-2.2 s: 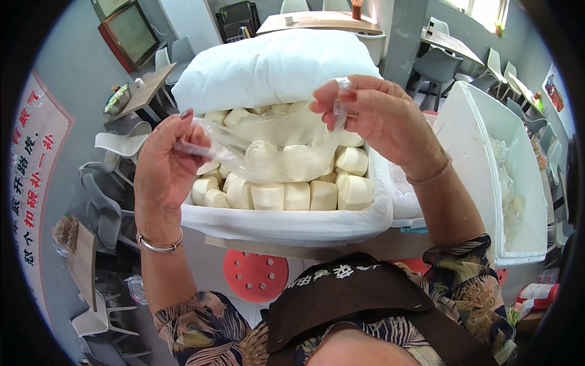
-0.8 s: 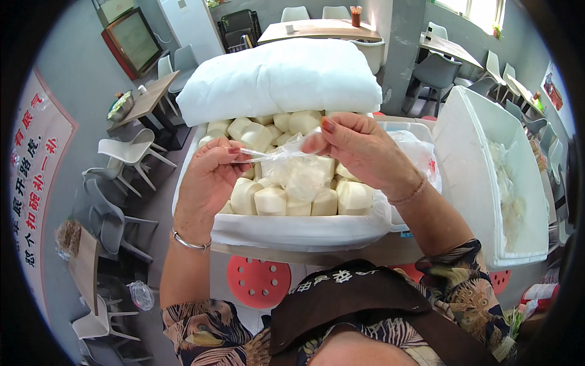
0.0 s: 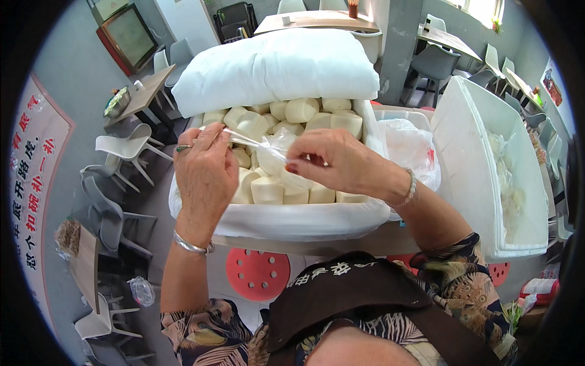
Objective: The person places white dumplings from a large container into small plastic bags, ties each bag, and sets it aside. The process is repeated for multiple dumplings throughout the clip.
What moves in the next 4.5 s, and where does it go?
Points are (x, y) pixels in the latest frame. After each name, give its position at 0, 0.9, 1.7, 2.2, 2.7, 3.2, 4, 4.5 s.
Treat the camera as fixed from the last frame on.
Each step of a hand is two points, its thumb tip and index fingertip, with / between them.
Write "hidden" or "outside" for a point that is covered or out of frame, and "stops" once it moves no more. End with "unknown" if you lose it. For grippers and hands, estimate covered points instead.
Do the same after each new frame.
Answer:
clear plastic bag of white buns: (282, 160) (484, 98) hidden hidden hidden hidden hidden hidden
thin clear plastic bag: hidden hidden hidden (395, 135) (305, 150) (263, 160) (268, 152) (290, 162)
left hand: (225, 154)/(229, 136) (262, 179)/(265, 171) (269, 182)/(265, 176) (264, 180)/(261, 173) (264, 127)/(267, 115) (220, 155)/(214, 142) (219, 158)/(218, 159) (256, 177)/(268, 174)
right hand: (295, 169)/(293, 161) (500, 78)/(501, 84) (393, 157)/(394, 153) (414, 126)/(412, 130) (304, 130)/(309, 120) (314, 103)/(305, 104) (320, 107)/(315, 115) (321, 107)/(315, 117)

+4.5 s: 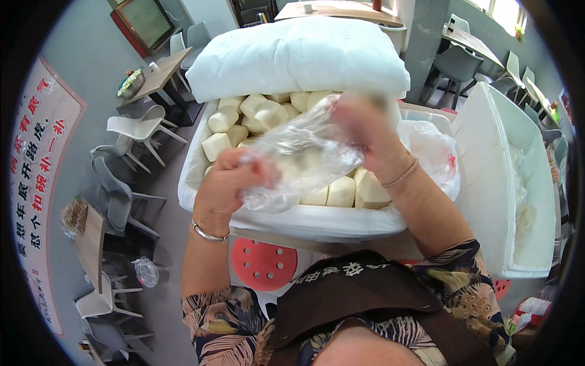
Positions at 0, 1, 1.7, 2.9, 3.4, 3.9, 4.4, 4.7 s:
thin clear plastic bag: (297, 156) (254, 121) (267, 178) (266, 178) (266, 174) (267, 134) (278, 156) (278, 158)
white steamed bun: (270, 185) (270, 185) (276, 187) (281, 193) (279, 191) (276, 134) (296, 148) (292, 148)
white steamed bun: hidden (253, 183) (246, 178) (253, 175) (256, 168) (254, 137) (270, 161) (264, 161)
left hand: (259, 169)/(274, 166) (166, 132)/(171, 115) (238, 192)/(250, 161) (239, 189)/(252, 159) (242, 182)/(257, 151) (228, 139)/(239, 136) (249, 152)/(247, 169) (231, 159)/(231, 154)
right hand: (334, 100)/(327, 110) (330, 86)/(312, 74) (300, 201)/(289, 176) (296, 200)/(292, 180) (297, 201)/(287, 173) (297, 127)/(289, 131) (313, 138)/(315, 142) (318, 136)/(317, 128)

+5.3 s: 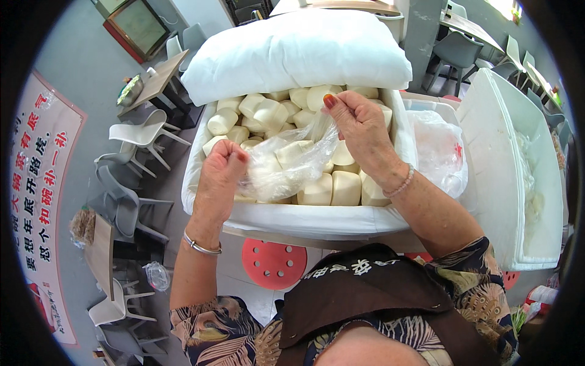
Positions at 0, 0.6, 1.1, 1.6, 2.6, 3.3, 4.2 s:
thin clear plastic bag: (285, 163) (267, 164) (281, 160) (271, 165) (268, 175) (266, 177) (409, 97)
white steamed bun: (296, 157) (286, 160) (301, 163) (291, 164) (286, 176) (284, 178) (409, 118)
white steamed bun: (266, 172) (263, 181) (271, 182) (258, 177) (258, 186) (259, 188) (380, 112)
left hand: (242, 150)/(243, 149) (170, 142)/(179, 148) (192, 143)/(196, 106) (216, 118)/(233, 105) (203, 155)/(203, 156) (219, 159)/(227, 157) (250, 155)/(259, 144)
right hand: (326, 97)/(323, 113) (335, 106)/(340, 102) (343, 65)/(316, 58) (258, 126)/(234, 72) (284, 120)/(270, 145) (258, 140)/(257, 152) (438, 48)/(433, 46)

